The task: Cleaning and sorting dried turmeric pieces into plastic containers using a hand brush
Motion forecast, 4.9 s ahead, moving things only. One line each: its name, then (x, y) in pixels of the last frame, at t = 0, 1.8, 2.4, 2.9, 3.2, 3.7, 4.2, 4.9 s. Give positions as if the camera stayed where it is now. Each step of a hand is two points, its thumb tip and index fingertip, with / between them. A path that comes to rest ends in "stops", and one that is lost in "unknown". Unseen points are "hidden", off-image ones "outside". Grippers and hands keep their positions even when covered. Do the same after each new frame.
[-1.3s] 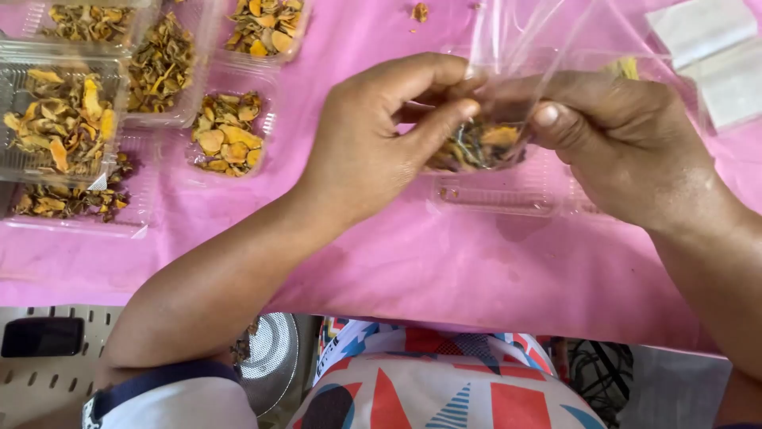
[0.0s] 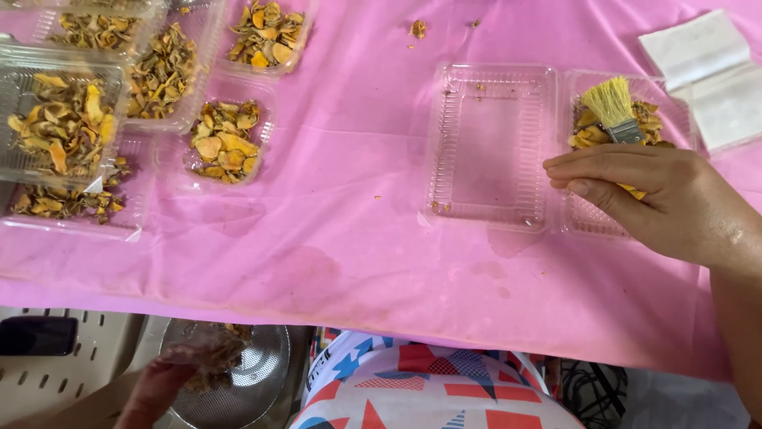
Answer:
yellow-handled brush: (624, 133) (628, 145) (671, 120) (630, 105) (640, 79) (659, 28) (573, 138) (559, 109)
clear plastic bag of turmeric scraps: (208, 357) (247, 364) (247, 364) hidden hidden hidden hidden hidden
open clear clamshell container: (557, 150) (557, 150) (534, 163) (452, 171) (461, 164) (454, 166) (458, 161) (459, 152)
heap of dried turmeric slices: (613, 129) (613, 129) (601, 167) (497, 175) (498, 155) (503, 136) (512, 149) (512, 174)
left hand: (199, 355)/(204, 358) outside/(226, 428) (512, 257)/(557, 246) (418, 250)/(450, 231) (450, 241)/(476, 227) (454, 238)/(478, 227) (455, 236)/(485, 225) (459, 240)/(486, 227)
right hand: (580, 190)/(555, 174) (627, 159)/(623, 115) (675, 126)/(672, 92) (650, 96)/(653, 37) unknown

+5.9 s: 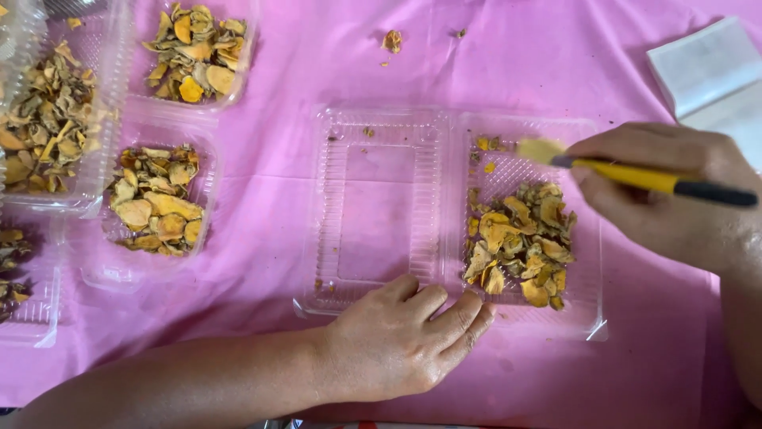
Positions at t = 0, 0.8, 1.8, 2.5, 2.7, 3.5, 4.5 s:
yellow-handled brush: (619, 174) (594, 223) (600, 177) (553, 161) (492, 164) (677, 198) (618, 306)
heap of dried turmeric slices: (519, 244) (515, 255) (518, 256) (518, 256) (518, 256) (518, 256) (520, 274)
right hand: (580, 171)/(567, 158) (550, 224)/(522, 192) (558, 187)/(537, 159) (540, 176)/(547, 190) (496, 177)/(482, 147) (604, 202)/(577, 186) (569, 297)/(559, 265)

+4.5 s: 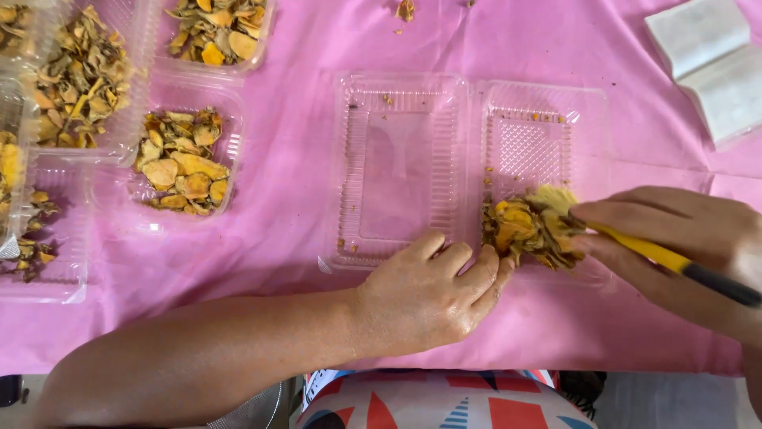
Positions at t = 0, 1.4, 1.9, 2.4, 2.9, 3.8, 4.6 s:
yellow-handled brush: (631, 243) (648, 241) (705, 190) (688, 174) (669, 280) (730, 170) (721, 221)
open clear clamshell container: (472, 179) (475, 193) (467, 198) stops
heap of dried turmeric slices: (532, 231) (538, 251) stops
round turmeric slice: hidden hidden hidden (518, 226) (524, 165) (559, 166) (580, 115)
left hand: (484, 280)/(510, 262) (481, 293)/(511, 277) (509, 238)/(508, 249) (501, 215)/(516, 234) (523, 166)/(526, 165) (554, 167)/(563, 156) (589, 111)/(594, 115)
right hand: (584, 240)/(573, 211) (603, 248)/(575, 223) (664, 183)/(643, 164) (682, 168)/(648, 143) (610, 248)/(601, 239) (698, 174)/(665, 153) (676, 180)/(661, 182)

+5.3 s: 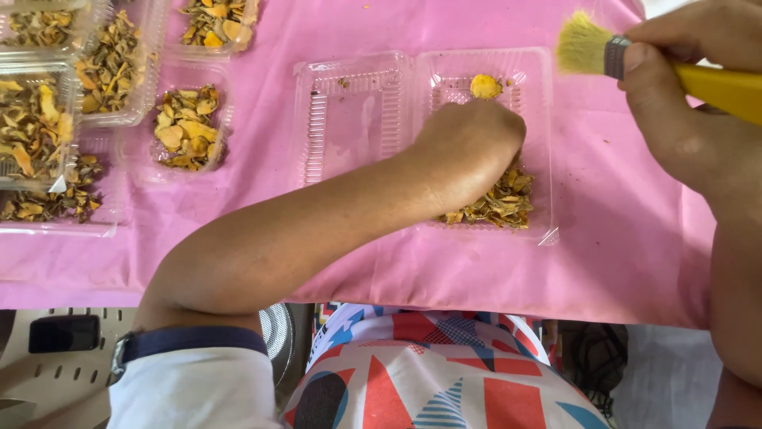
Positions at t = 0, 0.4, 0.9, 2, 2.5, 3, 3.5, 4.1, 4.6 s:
yellow-handled brush: (679, 76) (688, 81) (616, 179) (666, 81) (663, 88) (654, 100) (618, 108) (655, 68) (617, 87)
small brownish turmeric slice: hidden (492, 110) (502, 94) hidden (457, 90) hidden hidden hidden hidden
yellow turmeric slice: hidden hidden hidden hidden hidden (464, 128) (478, 105) (472, 88) hidden
left hand: (459, 159)/(479, 165) (493, 124)/(496, 129) (490, 99)/(503, 106) (436, 89)/(454, 92) (427, 169)/(458, 179) (440, 113)/(476, 105) (464, 111)/(486, 58) (476, 61)/(466, 64) (453, 152)/(459, 157)
right hand: (638, 52)/(624, 54) (646, 59)/(631, 47) (596, 117)/(576, 119) (644, 51)/(632, 44) (634, 58)/(621, 48) (620, 73)/(607, 68) (587, 87)/(584, 79) (631, 40)/(622, 41) (586, 70)/(577, 83)

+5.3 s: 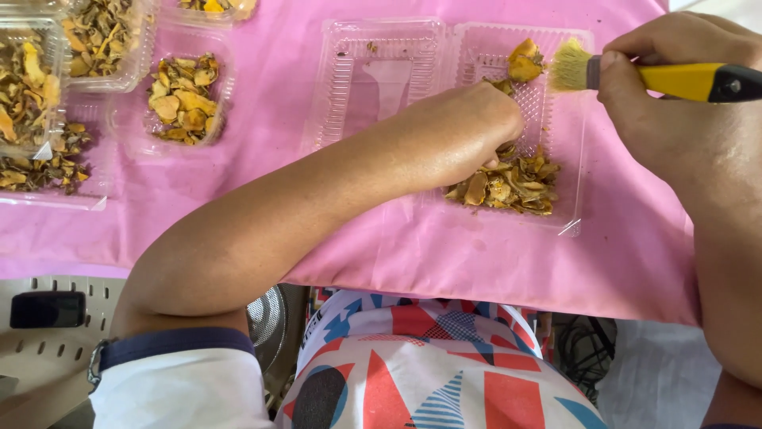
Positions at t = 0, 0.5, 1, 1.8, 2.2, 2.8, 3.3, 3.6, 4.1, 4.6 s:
yellow-handled brush: (655, 77) (707, 114) (666, 134) (676, 88) (682, 82) (675, 82) (692, 84) (715, 78) (642, 184) (742, 78)
curled turmeric slice: hidden (497, 125) (499, 118) (492, 58) (486, 71) (486, 71) (486, 71) hidden hidden hidden
narrow turmeric slice: hidden hidden hidden hidden hidden hidden (535, 171) (543, 144) (518, 111) (503, 45)
left hand: (464, 155)/(472, 146) (485, 127)/(466, 115) (499, 110)/(508, 110) (479, 52)/(489, 62) (469, 135)/(481, 157) (469, 181)/(486, 190) (485, 161)/(493, 178) (519, 146)/(520, 155) (498, 127)/(502, 134) (495, 73)/(504, 73)
right hand: (618, 56)/(602, 66) (680, 90)/(671, 68) (626, 103)/(614, 96) (641, 55)/(626, 63) (648, 54)/(628, 64) (646, 55)/(623, 61) (665, 60)/(648, 48) (702, 46)/(683, 27) (600, 136)/(579, 136) (721, 43)/(713, 21)

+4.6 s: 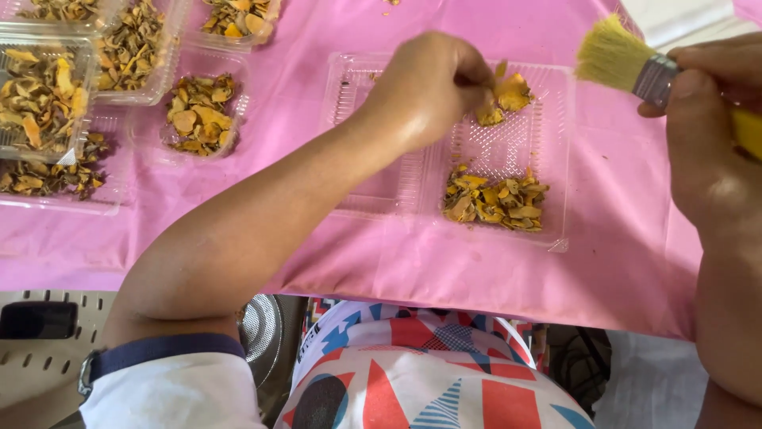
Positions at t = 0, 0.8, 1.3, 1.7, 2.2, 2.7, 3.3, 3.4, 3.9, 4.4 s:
yellow-handled brush: (708, 107) (679, 121) (666, 125) (666, 130) (621, 182) (648, 164) (607, 199) (646, 142) (671, 123) (670, 119)
narrow turmeric slice: (499, 74) (487, 90) (487, 90) (487, 90) (487, 90) (487, 90) hidden hidden hidden hidden
oval turmeric slice: hidden hidden hidden hidden (499, 145) (499, 161) (509, 119) (509, 121) (499, 85) hidden
left hand: (492, 98)/(501, 99) (436, 185)/(451, 198) (449, 187)/(472, 195) (464, 188)/(483, 185) (491, 137)/(522, 122) (483, 155)/(522, 121) (493, 131)/(506, 85) (487, 134)/(511, 81) (479, 80)/(509, 33) (493, 156)/(482, 156)
right hand: (688, 77)/(681, 58) (656, 93)/(650, 68) (648, 101)/(639, 76) (646, 103)/(633, 79) (589, 139)/(585, 131) (619, 135)/(614, 116) (562, 160)/(552, 183) (616, 113)/(601, 117) (648, 98)/(628, 97) (653, 92)/(632, 90)

